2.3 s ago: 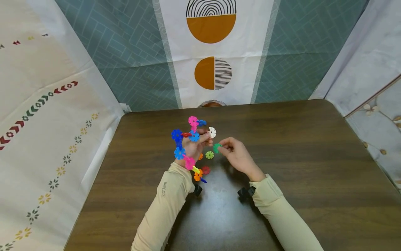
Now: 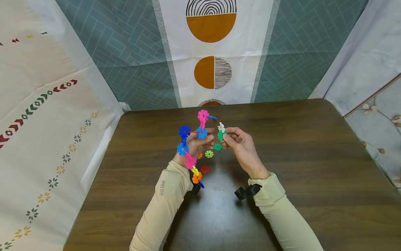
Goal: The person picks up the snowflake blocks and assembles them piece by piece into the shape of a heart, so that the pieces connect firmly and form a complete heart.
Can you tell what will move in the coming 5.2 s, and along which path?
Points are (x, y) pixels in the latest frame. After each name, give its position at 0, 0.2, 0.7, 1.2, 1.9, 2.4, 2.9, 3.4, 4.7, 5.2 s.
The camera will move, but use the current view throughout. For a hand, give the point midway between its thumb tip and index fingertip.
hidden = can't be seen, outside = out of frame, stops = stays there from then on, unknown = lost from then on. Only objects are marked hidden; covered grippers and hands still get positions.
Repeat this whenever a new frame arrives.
multicolored snowflake block assembly: (201, 133) (200, 133) (196, 134) (189, 134) (189, 134) (187, 134) (188, 134) (188, 135) (190, 138) (192, 140)
green snowflake block: (221, 136) (220, 136) (218, 137) (211, 136) (211, 136) (210, 133) stops
green snowflake block: (217, 147) (217, 147) (217, 147) (217, 147) (217, 147) (219, 140) (218, 138) stops
left hand: (212, 133) (215, 134) (214, 134) (207, 133) stops
right hand: (221, 134) (220, 135) (217, 136) (218, 136) (213, 147) (218, 143) (218, 141) stops

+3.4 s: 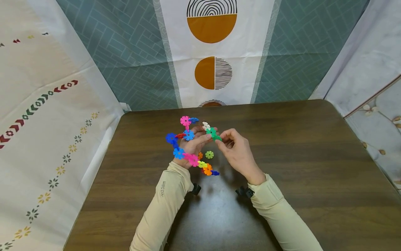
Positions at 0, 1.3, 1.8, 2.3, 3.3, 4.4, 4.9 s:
multicolored snowflake block assembly: (189, 135) (191, 139) (192, 140) (195, 143) (191, 138) (186, 138) (184, 137)
green snowflake block: (211, 132) (213, 133) (212, 133) (214, 135) (211, 131) (206, 132) (203, 130)
right hand: (216, 141) (217, 141) (217, 140) (217, 141) (218, 137) (207, 158) (212, 149)

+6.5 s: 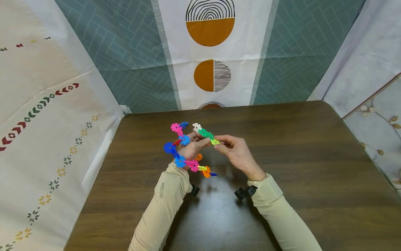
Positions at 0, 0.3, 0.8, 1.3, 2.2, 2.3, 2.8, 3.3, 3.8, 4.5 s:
multicolored snowflake block assembly: (184, 140) (185, 140) (186, 142) (187, 143) (193, 142) (192, 141) (185, 145) (178, 145) stops
green snowflake block: (203, 132) (204, 134) (205, 134) (206, 134) (215, 131) (214, 131) (206, 133) (197, 133) (195, 132) (191, 131)
green snowflake block: (210, 136) (210, 137) (212, 137) (213, 138) (220, 137) (219, 137) (210, 139) (204, 137) (202, 135) (199, 133)
lime snowflake block: (215, 142) (215, 143) (216, 143) (217, 143) (220, 142) (219, 142) (212, 144) (209, 142) (207, 141) (204, 138)
right hand: (212, 143) (212, 144) (213, 144) (215, 144) (219, 140) (218, 141) (212, 143) (213, 142) (202, 167) (206, 168)

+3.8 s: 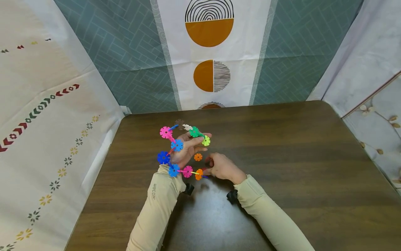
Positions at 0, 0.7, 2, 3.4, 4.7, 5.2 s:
multicolored snowflake block assembly: (177, 145) (175, 147) (177, 149) (186, 149) (169, 134) (168, 134)
green snowflake block: (194, 132) (191, 131) (193, 133) (202, 129) (186, 123) (185, 123)
green snowflake block: (201, 135) (198, 133) (201, 135) (208, 132) (192, 128) (191, 127)
lime snowflake block: (206, 141) (204, 138) (206, 141) (214, 136) (197, 133) (196, 132)
red snowflake block: (206, 172) (209, 167) (214, 143) (221, 139) (202, 138) (201, 137)
left hand: (202, 137) (200, 134) (202, 136) (200, 136) (197, 130) (196, 129)
right hand: (202, 167) (206, 168) (212, 145) (218, 142) (195, 156) (202, 156)

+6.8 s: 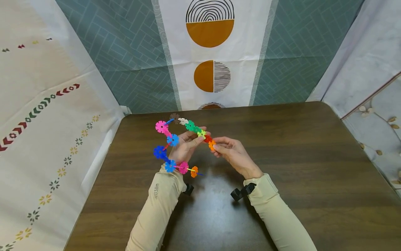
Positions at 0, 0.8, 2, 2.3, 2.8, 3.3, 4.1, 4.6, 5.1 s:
multicolored snowflake block assembly: (172, 139) (178, 147) (188, 124) (198, 110) (214, 97) (221, 101) (209, 101) stops
green snowflake block: (190, 125) (194, 130) (213, 116) (223, 109) (234, 112) (237, 120) (230, 116) stops
green snowflake block: (196, 130) (201, 133) (218, 123) (226, 116) (233, 119) (234, 126) (228, 123) stops
lime snowflake block: (201, 134) (207, 137) (220, 129) (227, 123) (229, 126) (228, 132) (225, 130) stops
red snowflake block: (207, 139) (213, 141) (224, 136) (228, 132) (227, 135) (223, 139) stops
orange snowflake block: (212, 145) (216, 148) (223, 143) (225, 139) (222, 141) (218, 142) stops
left hand: (203, 132) (207, 134) (188, 130) (196, 142) (209, 140) (211, 137) stops
right hand: (211, 144) (214, 147) (222, 142) (224, 138) (221, 141) stops

